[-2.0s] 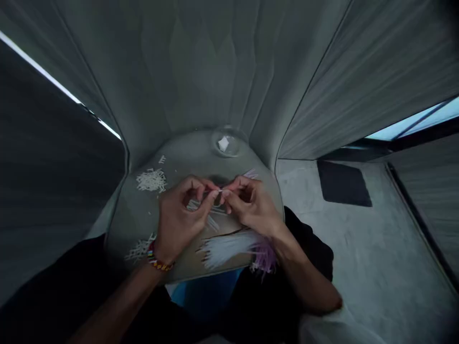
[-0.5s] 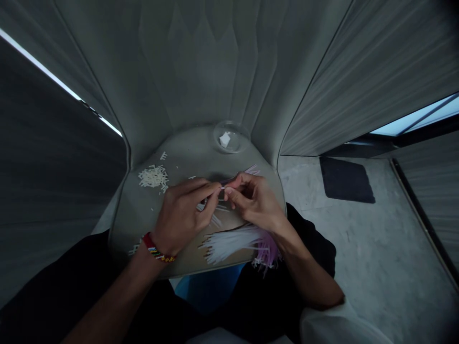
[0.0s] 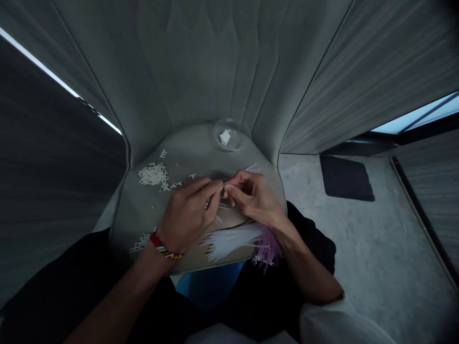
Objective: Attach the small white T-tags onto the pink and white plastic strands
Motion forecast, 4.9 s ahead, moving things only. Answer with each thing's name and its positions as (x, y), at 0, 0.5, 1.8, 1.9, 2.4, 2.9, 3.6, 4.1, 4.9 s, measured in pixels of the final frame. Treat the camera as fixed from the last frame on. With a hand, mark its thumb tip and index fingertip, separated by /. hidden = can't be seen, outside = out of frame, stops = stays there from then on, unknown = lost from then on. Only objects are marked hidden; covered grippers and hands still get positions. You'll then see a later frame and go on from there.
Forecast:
white plastic strand with T-connector: (217, 187) (215, 186) (216, 187) (216, 187) (220, 188) (215, 187) (221, 191) (281, 155) (277, 161)
left hand: (219, 192)/(226, 192) (219, 188)/(225, 186) (218, 190)/(224, 191) (218, 190)/(224, 192) (219, 192)/(224, 191) (219, 188)/(224, 189) (216, 183)/(225, 161) (194, 168)/(184, 147) (238, 173)/(240, 172)
right hand: (222, 188)/(228, 191) (224, 184)/(230, 184) (223, 188)/(228, 190) (222, 187)/(228, 191) (225, 188)/(227, 192) (225, 185)/(227, 187) (242, 179)/(241, 179) (322, 125)/(292, 115) (303, 116)/(287, 114)

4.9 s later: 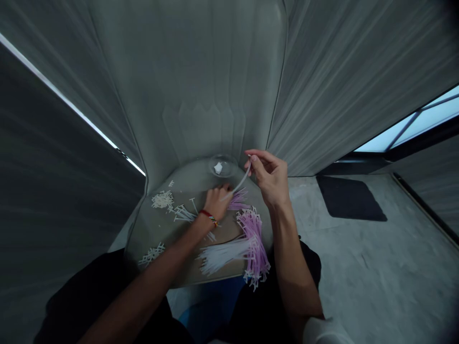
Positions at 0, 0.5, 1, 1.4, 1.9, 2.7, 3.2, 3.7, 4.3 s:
white plastic strand with T-connector: (241, 183) (234, 179) (235, 179) (231, 179) (225, 178) (216, 214) (218, 219) (215, 223) (213, 223)
pink plastic strand: hidden hidden hidden hidden hidden (205, 203) (208, 207) (210, 208) (211, 210)
right hand: (250, 156)/(244, 155) (228, 163)/(226, 162) (223, 163)/(221, 162) (222, 165)/(220, 165) (218, 166)/(218, 167) (217, 204)/(218, 200) (219, 207)/(220, 207) (218, 209)/(219, 208) (217, 211)/(219, 210)

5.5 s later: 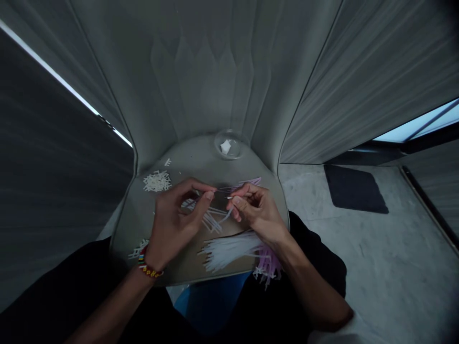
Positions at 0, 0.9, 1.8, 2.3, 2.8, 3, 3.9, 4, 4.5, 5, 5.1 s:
pink plastic strand: (214, 192) (222, 202) stops
left hand: (215, 196)/(217, 196) (223, 204)/(227, 204) (221, 204)/(226, 203) (223, 200)/(226, 195) (221, 203)/(226, 202) (218, 201)/(223, 202) (224, 201)/(227, 200) stops

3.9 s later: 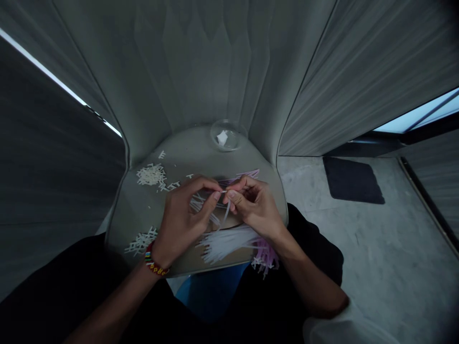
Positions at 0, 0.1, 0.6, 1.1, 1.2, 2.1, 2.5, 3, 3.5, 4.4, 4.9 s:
pink plastic strand: (220, 192) (220, 192) (220, 194) (220, 195) (220, 195) (219, 194) (217, 199) (220, 193) (218, 193) (237, 189) (238, 191)
left hand: (220, 194)/(223, 193) (221, 195)/(223, 194) (220, 196)/(223, 195) (219, 196)/(223, 196) (218, 196)/(223, 195) (218, 194)/(221, 192) (209, 199)/(214, 205) (217, 197)/(223, 195) stops

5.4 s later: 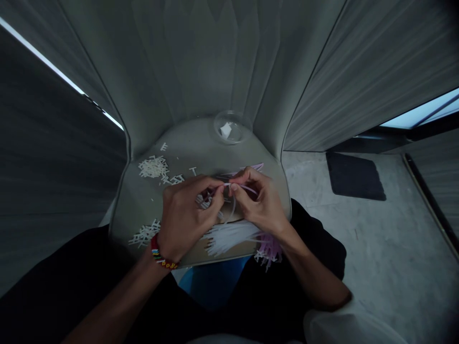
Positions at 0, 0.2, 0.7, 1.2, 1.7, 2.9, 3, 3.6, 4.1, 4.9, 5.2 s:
white plastic strand with T-connector: (234, 204) (236, 204) (237, 205) (233, 204) (225, 207) (230, 205) (234, 208) (232, 208) (227, 211) (220, 210) (219, 208)
pink plastic strand: (245, 188) (245, 189) (246, 189) (242, 185) (224, 184) (224, 185) (225, 184) (224, 184) (224, 187) (229, 179) (229, 183)
small white T-tag: hidden hidden hidden hidden hidden hidden hidden hidden (164, 159) (183, 163) (185, 162)
left hand: (223, 190)/(228, 190) (222, 191)/(227, 190) (223, 191)/(229, 189) (222, 187)/(227, 185) (55, 134)/(75, 122) (160, 157)/(157, 156) (159, 157)/(157, 157) (161, 159)/(164, 156) (164, 164)/(167, 160) (186, 162)/(185, 154) (186, 162)/(185, 157)
right hand: (227, 189)/(233, 189) (227, 189)/(233, 190) (227, 191)/(233, 191) (227, 188)/(231, 188) (238, 178)/(229, 175) (240, 183)/(229, 183) (240, 182)/(229, 177) (241, 184)/(227, 178) (237, 188)/(223, 180) (238, 186)/(233, 188) (238, 187)/(232, 188)

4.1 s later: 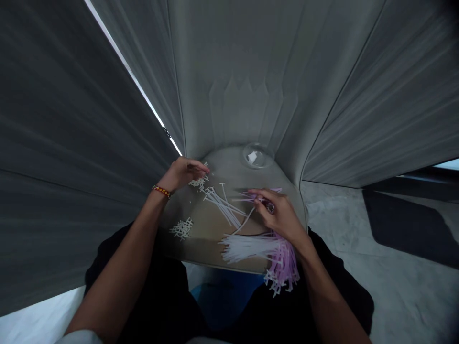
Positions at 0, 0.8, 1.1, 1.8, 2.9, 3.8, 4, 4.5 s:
white plastic strand with T-connector: (246, 219) (241, 216) (240, 214) (240, 215) (258, 220) (258, 206) (257, 206) (252, 204)
pink plastic strand: (246, 199) (250, 193) (250, 196) (250, 191) (253, 191) (255, 191) (253, 190) (252, 195)
small white T-tag: (207, 172) (220, 176) (222, 175) (235, 184) (253, 148) (250, 151) (243, 172) (246, 185)
left hand: (206, 176)/(208, 173) (223, 176)/(223, 170) (223, 175)/(222, 172) (235, 183)/(238, 181) (252, 149)/(254, 149) (249, 152)/(249, 151) (245, 173)/(241, 171) (247, 188)/(247, 185)
right hand: (256, 201)/(246, 194) (257, 199)/(253, 201) (257, 201)/(252, 201) (258, 198)/(247, 192) (260, 193)/(252, 192) (262, 192)/(253, 190) (262, 192)/(251, 190) (255, 196)/(250, 195)

